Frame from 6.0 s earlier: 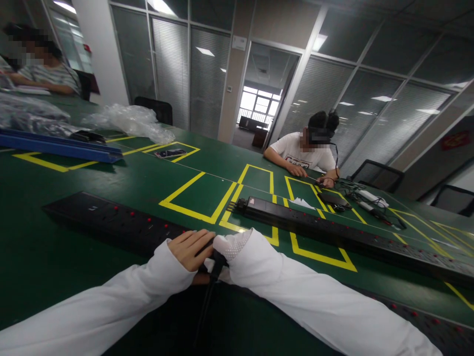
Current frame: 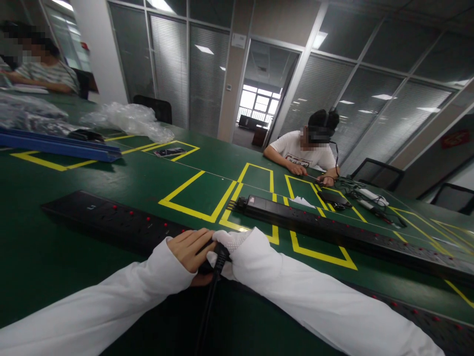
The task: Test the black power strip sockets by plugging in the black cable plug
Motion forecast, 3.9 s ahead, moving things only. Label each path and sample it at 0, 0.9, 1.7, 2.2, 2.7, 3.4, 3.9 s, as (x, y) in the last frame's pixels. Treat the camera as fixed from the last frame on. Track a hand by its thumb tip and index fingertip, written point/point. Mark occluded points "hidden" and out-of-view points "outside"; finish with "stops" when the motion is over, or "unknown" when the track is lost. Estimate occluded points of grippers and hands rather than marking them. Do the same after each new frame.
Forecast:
black cable plug: (221, 253) (220, 254) (221, 255) (220, 254) (223, 251) (252, 226) (247, 242)
left hand: (214, 262)/(219, 240) (211, 264)/(217, 242) (211, 265)/(217, 242) (212, 264)/(217, 242) (214, 263)/(218, 240) (215, 267)/(221, 236) (226, 275)/(235, 245)
right hand: (212, 256)/(218, 243) (210, 259)/(217, 242) (209, 261)/(218, 241) (208, 259)/(220, 244) (211, 255)/(217, 242) (246, 211)/(241, 228) (238, 239)/(233, 229)

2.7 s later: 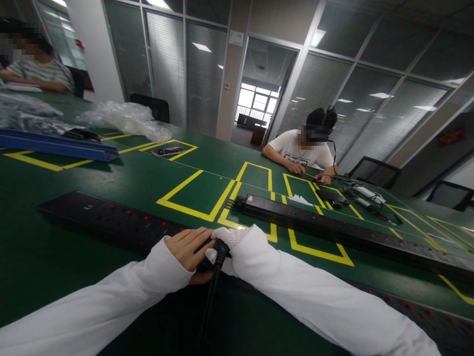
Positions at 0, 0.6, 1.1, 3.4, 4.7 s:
black cable plug: (221, 249) (250, 225) (246, 241) (235, 265) (215, 262)
long black power strip: (129, 229) (131, 229) (130, 231) (124, 231) (107, 225)
left hand: (213, 261)/(217, 239) (214, 266)/(220, 235) (225, 273)/(234, 244) (226, 279)/(232, 245) (205, 269)/(213, 243)
right hand: (210, 253)/(216, 241) (245, 209)/(240, 227) (237, 237)/(232, 228) (227, 265)/(230, 230) (212, 265)/(213, 241)

